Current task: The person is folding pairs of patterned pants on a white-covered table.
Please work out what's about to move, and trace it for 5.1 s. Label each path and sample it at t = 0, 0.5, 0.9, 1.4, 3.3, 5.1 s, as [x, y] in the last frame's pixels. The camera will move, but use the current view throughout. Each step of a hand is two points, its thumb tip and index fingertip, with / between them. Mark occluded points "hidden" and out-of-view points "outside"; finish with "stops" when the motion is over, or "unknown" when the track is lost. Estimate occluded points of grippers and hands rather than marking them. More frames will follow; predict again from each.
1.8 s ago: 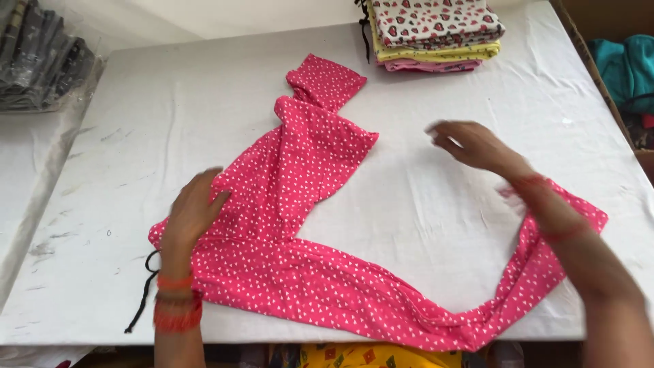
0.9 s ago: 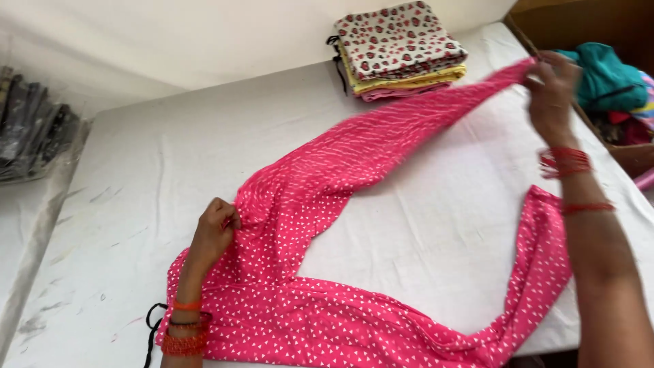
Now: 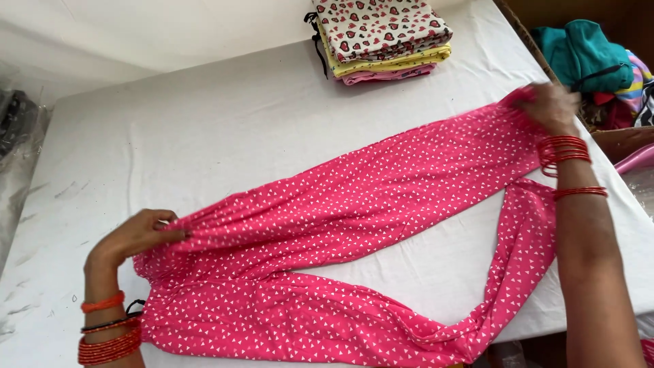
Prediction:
pink pants with white heart print: [342, 230] [341, 193] [333, 202] [333, 202] [364, 172] [371, 169]
left hand: [190, 233]/[181, 239] [179, 147]/[178, 151] [221, 148]/[218, 135] [237, 161]/[228, 144] [176, 195]/[150, 182] [157, 245]/[158, 236]
right hand: [517, 102]/[529, 90] [578, 55]/[585, 54] [538, 86]/[564, 51] [528, 123]/[541, 105] unknown

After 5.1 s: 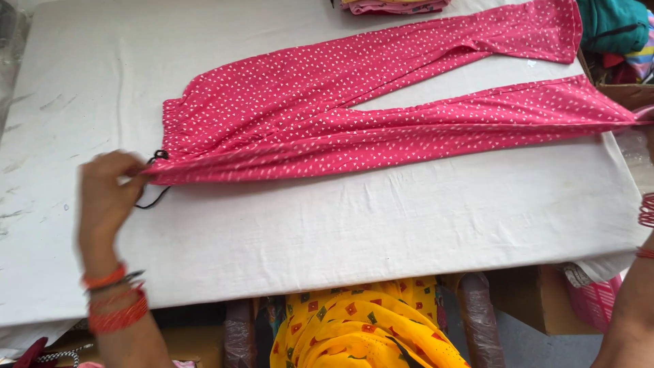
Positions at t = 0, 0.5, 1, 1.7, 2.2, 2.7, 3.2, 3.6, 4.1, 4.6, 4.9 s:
pink pants with white heart print: [373, 123] [373, 141] [375, 150] [380, 155] [380, 153] [375, 149] [366, 143] [365, 149] [348, 146] [354, 145] [355, 148]
left hand: [144, 178]/[145, 169] [130, 258]/[136, 259] [156, 210]/[176, 197] [274, 142]/[269, 136] [266, 136]/[257, 133] [187, 122]/[162, 115] [150, 119]/[143, 116] [143, 125]/[138, 122] [271, 274]/[257, 240] [160, 269]/[179, 253] [166, 294]/[173, 272]

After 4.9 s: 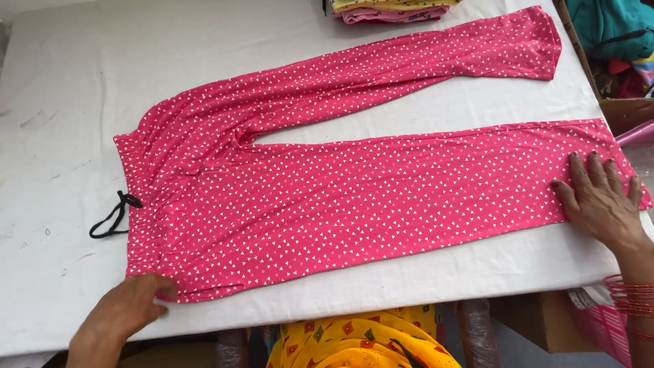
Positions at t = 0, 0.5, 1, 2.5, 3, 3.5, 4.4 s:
pink pants with white heart print: [353, 151] [349, 152] [349, 152] [349, 152] [349, 143] [354, 151] [363, 164]
left hand: [163, 309]/[169, 285] [350, 233]/[344, 190] [269, 170]/[266, 143] [248, 197]/[236, 163] [184, 104]/[177, 80] [162, 103]/[164, 108] [132, 209]/[143, 198]
right hand: [553, 184]/[573, 154] [357, 232]/[349, 188] [568, 120]/[586, 96] [507, 165]/[509, 131] [520, 20]/[509, 2] [512, 33]/[510, 19] [608, 86]/[608, 81]

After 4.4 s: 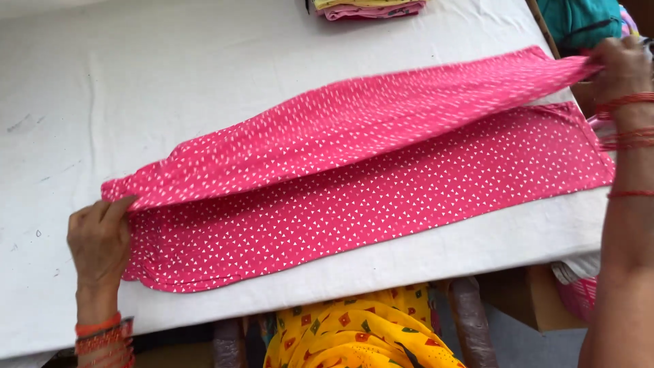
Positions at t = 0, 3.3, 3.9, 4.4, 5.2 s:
pink pants with white heart print: [358, 158] [321, 50] [336, 140] [346, 167] [345, 174]
left hand: [124, 214]/[135, 202] outside [63, 238]/[62, 234] [123, 232]/[131, 209] [228, 140]/[225, 130]
right hand: [591, 75]/[591, 70] [624, 12]/[616, 15] unknown

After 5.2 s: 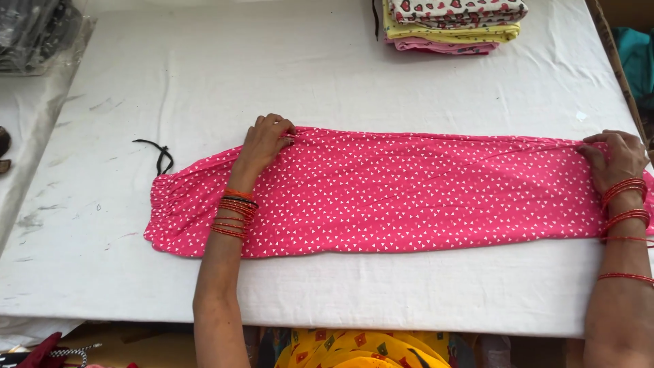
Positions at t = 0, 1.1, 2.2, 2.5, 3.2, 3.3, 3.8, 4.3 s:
pink pants with white heart print: [393, 192] [393, 186] [398, 184] [398, 189] [402, 185] [407, 181] [403, 178] [391, 189]
left hand: [292, 140]/[292, 131] [294, 125]/[282, 132] [300, 137]/[288, 127] [296, 131]/[288, 131] [294, 118]/[292, 116] [296, 117]/[297, 109] [387, 257]/[402, 217] [388, 139]/[385, 128]
right hand: [586, 150]/[593, 150] [640, 138]/[638, 132] [617, 160]/[630, 154] [615, 141]/[627, 132] [622, 142]/[639, 139] [628, 144]/[640, 131] [535, 166]/[549, 135] [508, 151]/[506, 137]

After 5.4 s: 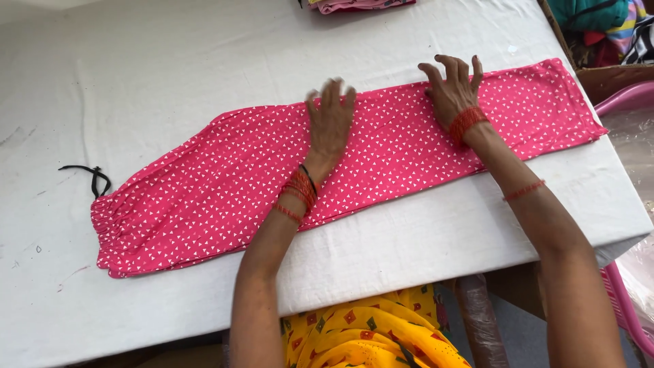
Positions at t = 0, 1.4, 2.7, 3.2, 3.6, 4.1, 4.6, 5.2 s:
left hand: [338, 114]/[349, 96] [456, 167]/[458, 150] [440, 183]/[471, 194] [216, 148]/[216, 129] [185, 146]/[183, 126] [201, 163]/[182, 143] [172, 187]/[143, 173] [166, 190]/[137, 175]
right hand: [428, 87]/[423, 70] [522, 155]/[519, 144] [462, 116]/[455, 85] [248, 184]/[225, 154] [265, 254]/[233, 246] [235, 184]/[215, 162] [236, 122]/[240, 85] [390, 118]/[397, 82]

